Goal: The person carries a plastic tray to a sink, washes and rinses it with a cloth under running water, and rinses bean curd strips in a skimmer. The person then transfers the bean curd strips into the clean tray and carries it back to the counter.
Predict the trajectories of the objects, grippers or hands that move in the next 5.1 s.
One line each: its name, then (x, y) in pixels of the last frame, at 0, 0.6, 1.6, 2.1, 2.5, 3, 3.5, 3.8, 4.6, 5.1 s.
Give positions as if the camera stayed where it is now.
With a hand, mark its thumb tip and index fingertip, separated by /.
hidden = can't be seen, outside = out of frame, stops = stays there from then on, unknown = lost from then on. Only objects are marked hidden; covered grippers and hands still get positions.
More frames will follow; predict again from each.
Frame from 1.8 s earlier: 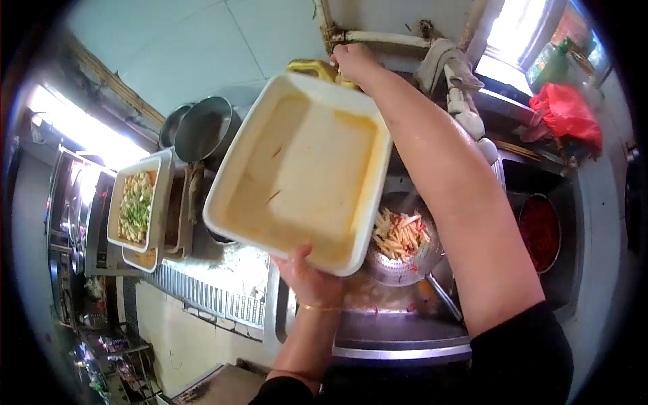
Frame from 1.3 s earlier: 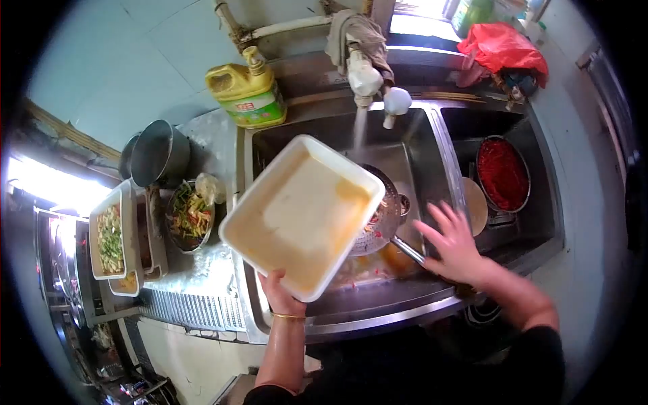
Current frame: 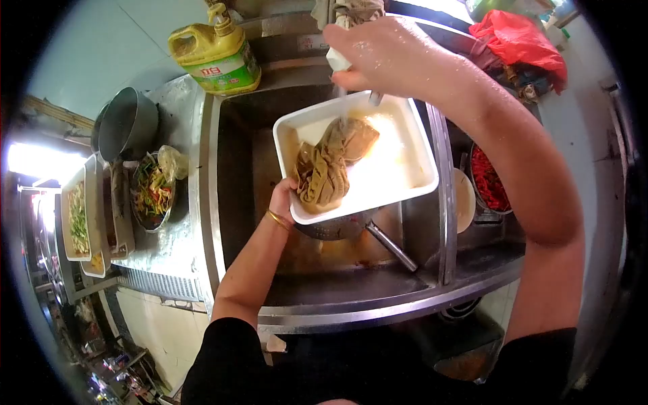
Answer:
white plastic tray: (356, 157) (348, 168) (343, 137) (327, 136) (315, 153) (321, 155) (316, 136) (311, 132) (302, 137) (365, 163)
brown cloth: (332, 164) (355, 141) (334, 186) (372, 191) (355, 197) (330, 227) (355, 203) (334, 209) (435, 271) (414, 265)
left hand: (298, 184)/(315, 168) (306, 183)/(309, 165) (311, 165)/(299, 136) (276, 151)/(281, 136) (312, 216)/(307, 191) (305, 223)/(296, 201) (273, 189)/(284, 166) (312, 195)/(304, 174) (299, 194)/(275, 173) (340, 202)/(352, 198)
right hand: (339, 79)/(347, 49) (342, 147)/(343, 132) (342, 195)/(335, 176) (371, 199)/(371, 192) (362, 211)/(361, 202) (341, 234)/(339, 228) (357, 212)/(360, 207) (350, 216)/(339, 207) (428, 307)/(440, 273) (395, 214)/(408, 193)

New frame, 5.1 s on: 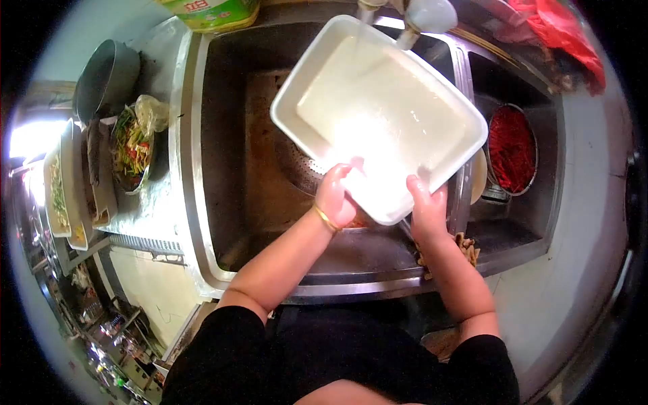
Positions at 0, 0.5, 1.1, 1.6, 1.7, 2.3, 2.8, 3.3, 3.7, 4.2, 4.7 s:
white plastic tray: (379, 116) (363, 109) (339, 114) (372, 120) (367, 113) (292, 98) (274, 106) (366, 109) (307, 116) (338, 126) (335, 116)
left hand: (346, 159)/(359, 156) (280, 105)/(287, 93) (253, 157)/(250, 127) (284, 135)/(302, 131) (272, 129)/(289, 125) (259, 169)/(202, 125) (254, 184)/(216, 151) (301, 117)/(309, 119) (293, 202)/(244, 106) (239, 138)/(270, 121) (239, 129)/(276, 109)
right hand: (410, 181)/(425, 158) (409, 157)/(415, 140) (412, 152)/(412, 133) (435, 150)/(446, 115) (434, 140)/(443, 112) (349, 99)/(350, 102) (363, 107)/(365, 101) (440, 151)/(443, 116) (397, 124)/(387, 118) (300, 103)/(308, 72) (344, 82)/(370, 35)

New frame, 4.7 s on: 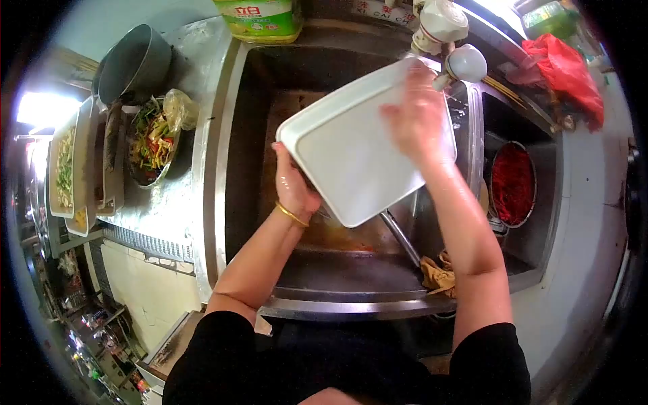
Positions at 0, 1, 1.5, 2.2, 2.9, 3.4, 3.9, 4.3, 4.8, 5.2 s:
white plastic tray: (364, 142) (368, 139) (407, 142) (374, 143) (286, 149) (215, 200) (226, 200) stops
pile of bean curd strips: (382, 189) (382, 189) (382, 189) (382, 189) (382, 189) (335, 153) (340, 124) (325, 131) (325, 131) (343, 119)
white faucet knob: (443, 20) (443, 20) (433, 28) (420, 39) (435, 30) (447, 24) (447, 24) (447, 24) (443, 25) (460, 23)
left hand: (274, 141)/(309, 128) (278, 131)/(314, 123) (311, 102)/(341, 102) (305, 170)/(317, 149) (251, 209)/(222, 176) (192, 277)/(183, 259) (191, 278)/(189, 258) (191, 275)/(192, 256) (191, 273)/(191, 254) (186, 276)/(192, 260)
right hand: (377, 112)/(405, 72) (449, 136)/(450, 117) (458, 190)/(478, 165) (400, 31)/(436, 16) (414, 106)/(401, 105) (339, 179)/(338, 142) (361, 136)/(362, 112) (432, 102)/(443, 80) (400, 101)/(393, 80) (331, 135)/(359, 114)

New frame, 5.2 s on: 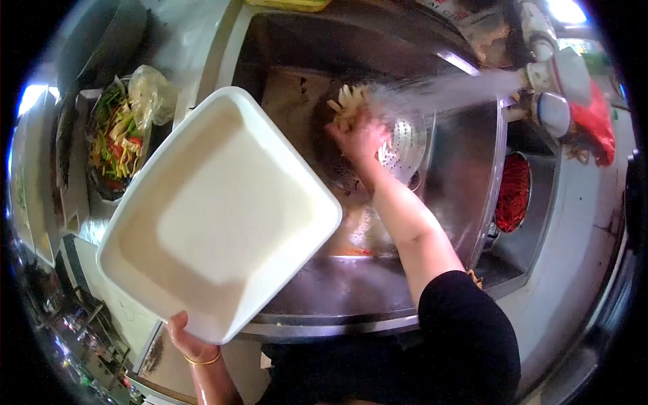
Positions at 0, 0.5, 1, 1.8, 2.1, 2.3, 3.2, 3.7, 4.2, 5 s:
pile of bean curd strips: (354, 111) (349, 128) (345, 118) (358, 123) (365, 110) (362, 118) (365, 120) (343, 115) (364, 127) (359, 131)
right hand: (339, 128)/(373, 107) (367, 113)/(367, 102) (341, 130)/(352, 92) (369, 137)/(376, 116) (365, 111)/(369, 92) (365, 110)/(363, 86) (388, 105)/(382, 98) (332, 120)/(337, 94) (370, 132)/(374, 107) (380, 169)/(378, 156)

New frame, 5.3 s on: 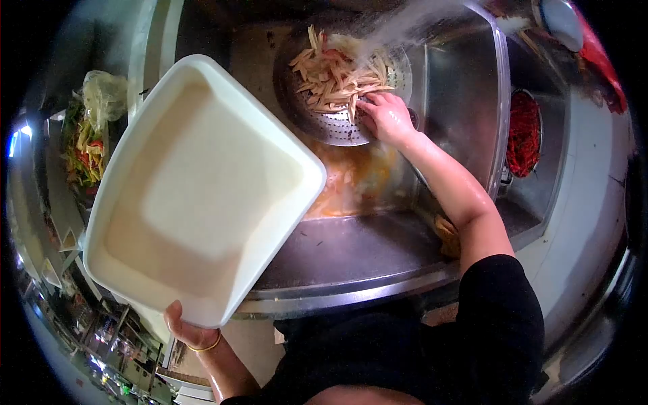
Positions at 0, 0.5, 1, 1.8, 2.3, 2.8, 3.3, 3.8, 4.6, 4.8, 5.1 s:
white plastic tray: (202, 190) (200, 192) (195, 198) (195, 245) (199, 243) (202, 228) (159, 384) outside (176, 363) (196, 336) (211, 324)
metal skimmer: (343, 81) (343, 81) (343, 81) (343, 81) (343, 81) (350, 82) (419, 159) (424, 209) (429, 199) (412, 183) (374, 220)
pile of bean curd strips: (339, 74) (350, 79) (350, 79) (350, 79) (350, 79) (353, 91) (435, 183) (442, 248) (433, 231) (415, 209) (376, 254)
left hand: (175, 306)/(168, 275) (174, 303)/(174, 275) (177, 300)/(169, 269) (183, 276)/(150, 249) (182, 267)/(150, 243) (181, 287)/(161, 268) (187, 398)/(131, 392) outside (187, 378)/(158, 364) (194, 362)/(183, 350) (195, 348)/(189, 337)
right hand: (368, 119)/(361, 103) (380, 163)/(377, 155) (382, 23)/(370, 22) (246, 221)/(223, 186) (308, 202)/(310, 182) (372, 197)/(374, 198) (445, 316)/(444, 296) (429, 352)/(430, 332) (423, 352)/(425, 334) (420, 341)/(423, 323) (407, 374)/(410, 359)

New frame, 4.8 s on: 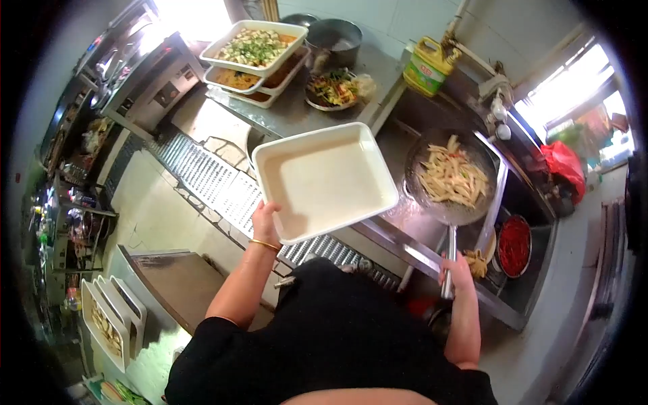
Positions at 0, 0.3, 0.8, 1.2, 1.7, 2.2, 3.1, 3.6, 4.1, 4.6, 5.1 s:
white plastic tray: (324, 182) (331, 190) (339, 183) (337, 186) (320, 193) (306, 201) (308, 210) (396, 221) (394, 232) (325, 225) (332, 239)
metal skimmer: (451, 177) (442, 164) (388, 156) (386, 155) (460, 153) (432, 182) (407, 198) (407, 198) (407, 198) (407, 198) hidden
pile of bean curd strips: (452, 175) (445, 158) (359, 170) (342, 186) (321, 190) (305, 196) (292, 198) (368, 192) (376, 208) (337, 205) (333, 227)
left hand: (278, 206)/(278, 195) (286, 203)/(288, 196) (299, 194)/(303, 184) (298, 198)/(301, 187) (278, 216)/(280, 207) (272, 247)/(268, 232) (290, 255)/(257, 212) (360, 278)/(334, 219) (358, 275)/(346, 231) (289, 275)/(286, 256) (281, 299)/(266, 273)
right hand: (441, 265)/(443, 256) (436, 270)/(439, 258) (412, 267)/(419, 251) (430, 259)/(438, 241) (451, 254)/(456, 245) (444, 222)/(442, 225) (307, 172)/(335, 146) (407, 186)/(435, 160) (400, 195)/(428, 171) (420, 168)/(407, 158) (397, 196)/(378, 188)

